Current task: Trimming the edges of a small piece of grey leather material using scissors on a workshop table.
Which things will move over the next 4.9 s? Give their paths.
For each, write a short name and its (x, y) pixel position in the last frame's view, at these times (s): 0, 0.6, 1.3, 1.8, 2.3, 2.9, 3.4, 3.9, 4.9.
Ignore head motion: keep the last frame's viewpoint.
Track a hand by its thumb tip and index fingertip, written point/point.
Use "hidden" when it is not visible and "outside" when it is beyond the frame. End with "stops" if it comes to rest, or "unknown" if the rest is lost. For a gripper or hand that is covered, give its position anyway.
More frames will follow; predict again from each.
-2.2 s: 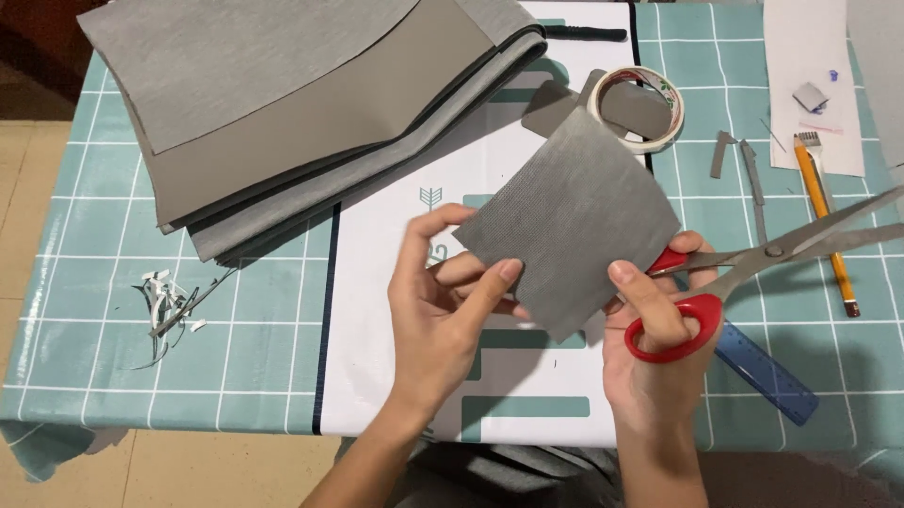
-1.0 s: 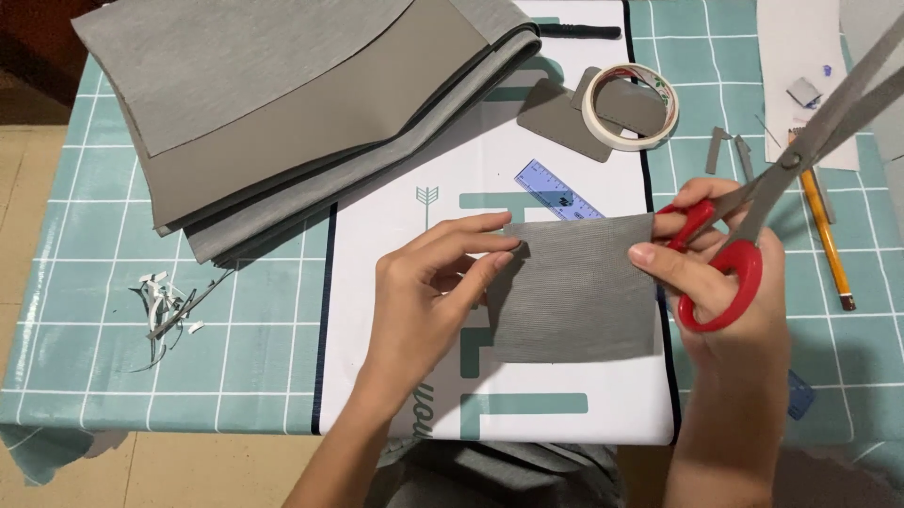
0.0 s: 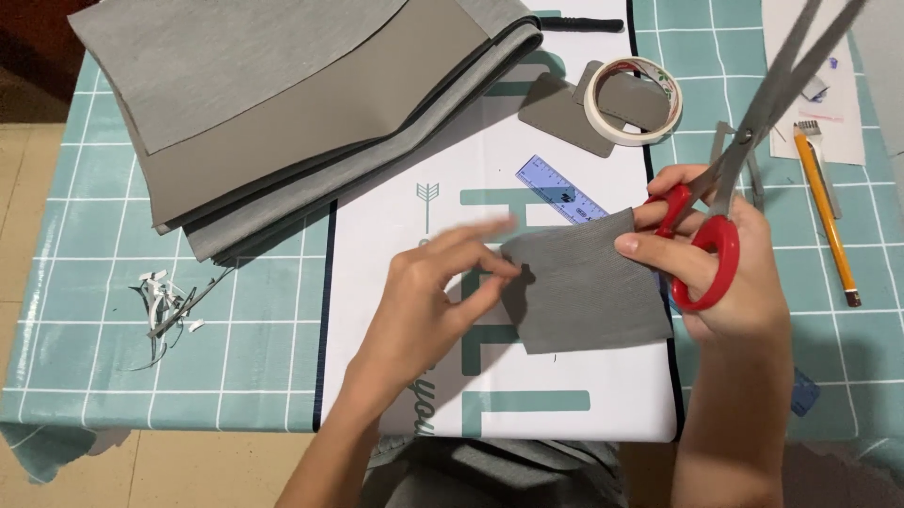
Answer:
small grey leather square: (586, 285) (587, 297) (547, 302) (536, 321) (532, 319) (528, 321) (500, 354) (524, 333) (534, 341)
red-handled scissors: (737, 152) (722, 153) (687, 171) (525, 208) (486, 203) (472, 219) (493, 219) (481, 212) (474, 226)
left hand: (503, 281)/(515, 278) (507, 271)/(509, 250) (474, 268)/(463, 258) (483, 275)/(494, 243) (467, 287)/(459, 275) (465, 279)/(478, 275) (471, 288)/(483, 277) (473, 286)/(485, 277) (478, 293)/(484, 281)
right hand: (622, 241)/(652, 192) (615, 240)/(647, 191) (598, 231)/(609, 199) (503, 267)/(521, 220) (486, 267)/(499, 230) (492, 271)/(495, 237) (494, 286)/(501, 239) (512, 274)/(504, 232) (517, 276)/(506, 241)

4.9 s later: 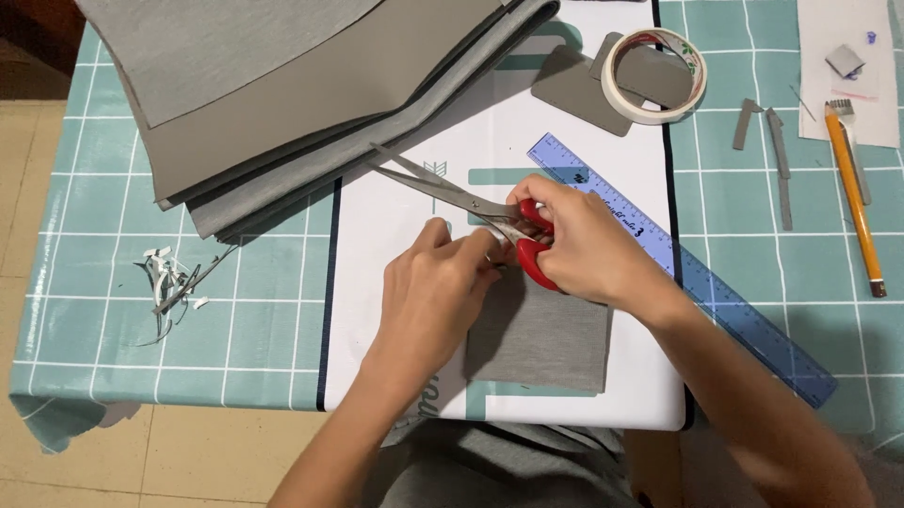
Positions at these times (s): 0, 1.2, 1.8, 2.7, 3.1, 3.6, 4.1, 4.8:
small grey leather square: (540, 327) (533, 334) (537, 296) (540, 296) (540, 290) (538, 298) (541, 304) (530, 304)
red-handled scissors: (480, 207) (488, 218) (576, 206) (537, 189) (548, 173) (529, 188) (515, 204) (519, 190)
left hand: (483, 277)/(490, 264) (491, 265)/(492, 273) (502, 257)/(500, 233) (486, 250)/(489, 235) (491, 256)/(491, 239) (484, 259)/(507, 251) (488, 258)/(508, 253) (484, 254)/(488, 240)
right hand: (524, 260)/(513, 223) (535, 272)/(522, 230) (509, 238)/(548, 212) (511, 243)/(538, 205) (514, 237)/(538, 197) (514, 242)/(532, 205) (515, 251)/(531, 214) (522, 253)/(537, 208)

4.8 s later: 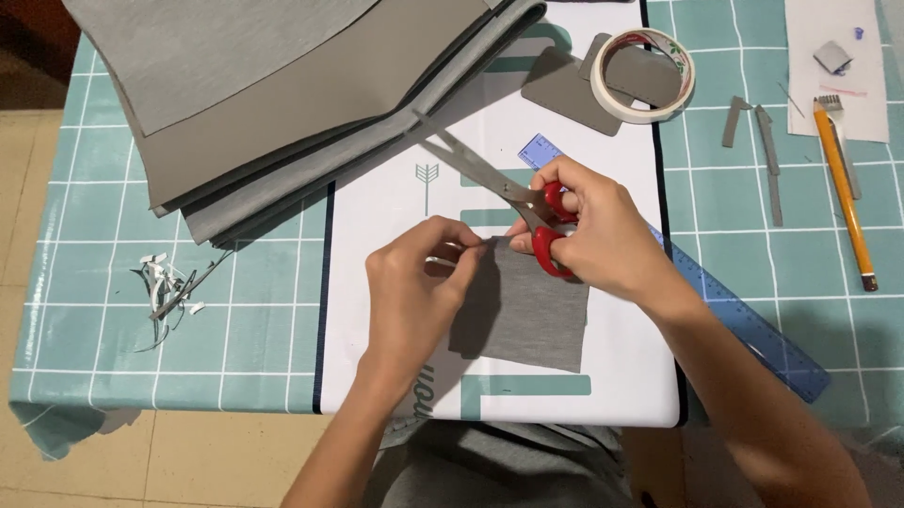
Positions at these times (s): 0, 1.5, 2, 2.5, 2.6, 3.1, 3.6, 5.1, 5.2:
small grey leather square: (521, 303) (546, 269) (552, 251) (554, 253) (550, 260) (534, 256) (526, 243) (469, 197) (472, 195)
red-handled scissors: (508, 190) (651, 146) (683, 142) (713, 148) (731, 152) (770, 123) (761, 260) (581, 344) (584, 344)
left hand: (475, 255)/(478, 241) (216, 322)/(234, 299) outside/(223, 426) unknown
right hand: (513, 253)/(527, 209) (582, 221)/(626, 195) (598, 215)/(639, 184) (611, 225)/(655, 198) (615, 235)/(660, 206) (698, 172)/(698, 91) (646, 299)/(664, 292) (526, 439)/(542, 373) (546, 423)/(538, 373)

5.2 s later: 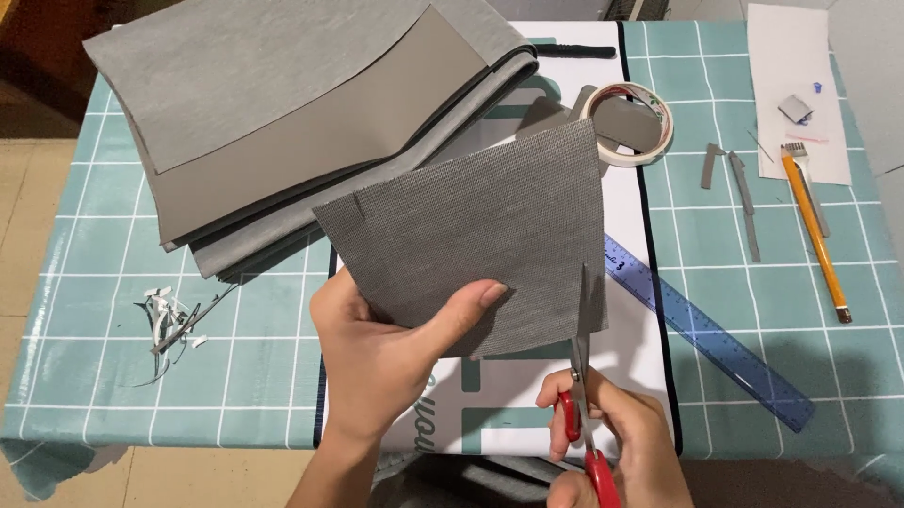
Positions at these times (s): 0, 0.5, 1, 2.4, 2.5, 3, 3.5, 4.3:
red-handled scissors: (579, 375) (578, 377) (573, 390) stops
left hand: (493, 284)/(447, 293) (510, 304)/(462, 308) (502, 296)/(444, 328) (509, 305)/(447, 325) (511, 307)/(455, 319) (508, 307)/(451, 322) (508, 305)/(453, 318) (508, 309)/(456, 303)
right hand: (544, 455)/(536, 404) (513, 488)/(544, 415) (513, 481)/(544, 425) (553, 483)/(533, 423) (533, 481)/(536, 423) (546, 501)/(543, 430) (542, 503)/(546, 432) (529, 502)/(547, 427)

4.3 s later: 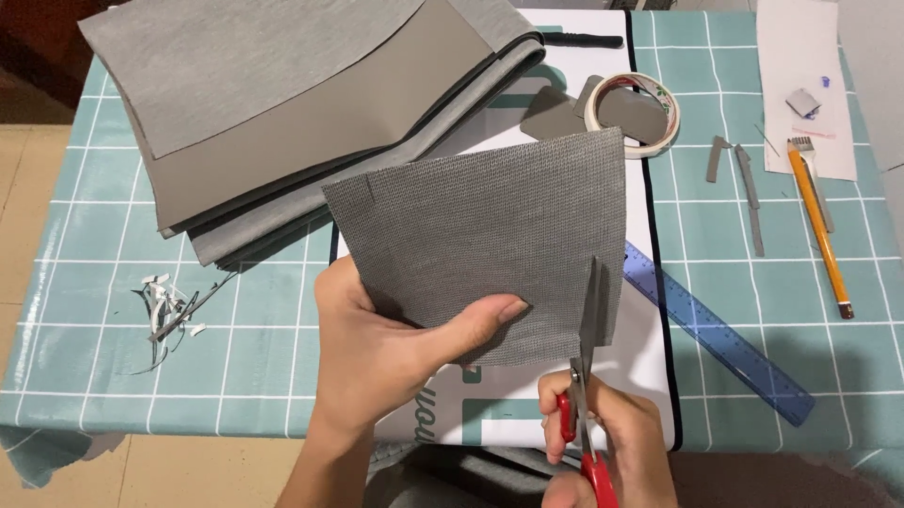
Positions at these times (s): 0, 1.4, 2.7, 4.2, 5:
small grey leather square: (489, 243) (472, 226) (488, 247) (514, 263) (512, 262)
red-handled scissors: (581, 378) (732, 303) (579, 379) (700, 255) (690, 261)
left hand: (515, 297)/(462, 290) (505, 291)/(459, 230) (530, 316)/(474, 295) (528, 308)/(485, 238) (529, 302)/(495, 242)
right hand: (532, 491)/(549, 417) (659, 358)/(613, 329) (557, 500)/(540, 415) (600, 331)/(604, 290) (571, 316)/(604, 294)

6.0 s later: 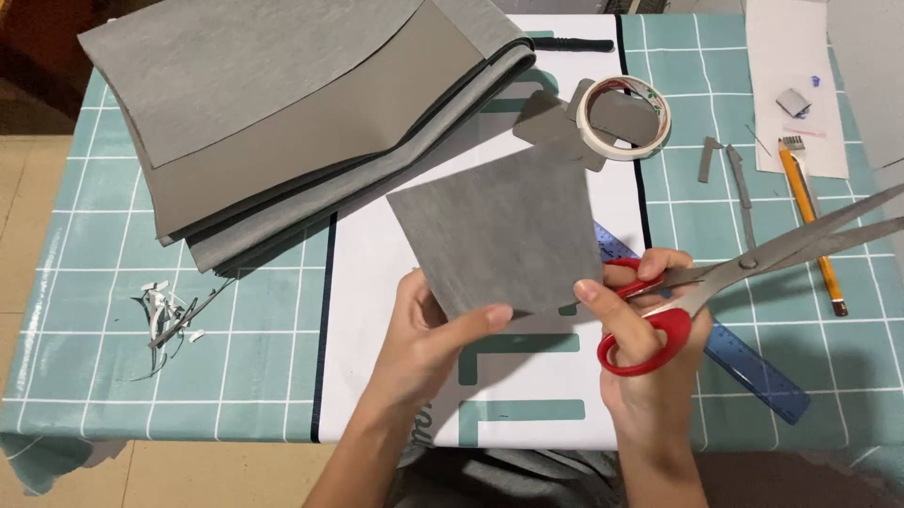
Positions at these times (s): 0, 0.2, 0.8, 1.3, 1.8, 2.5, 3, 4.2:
small grey leather square: (499, 237) (497, 237) (439, 209) (457, 220) (472, 226) (482, 230) stops
red-handled scissors: (734, 271) (711, 268) (573, 366) stops
left hand: (504, 307)/(500, 268) (506, 284)/(502, 278) (469, 253)/(451, 266) (484, 270)/(457, 302) (509, 286)/(480, 310) (515, 288)/(483, 311) (516, 291)/(482, 318) (518, 289)/(488, 311)
right hand: (587, 288)/(641, 277) (580, 295)/(612, 281) (533, 438)/(526, 370) (516, 460)/(528, 388) (510, 454)/(533, 384) (510, 461)/(532, 383) (510, 462)/(536, 384) (515, 462)/(538, 396)

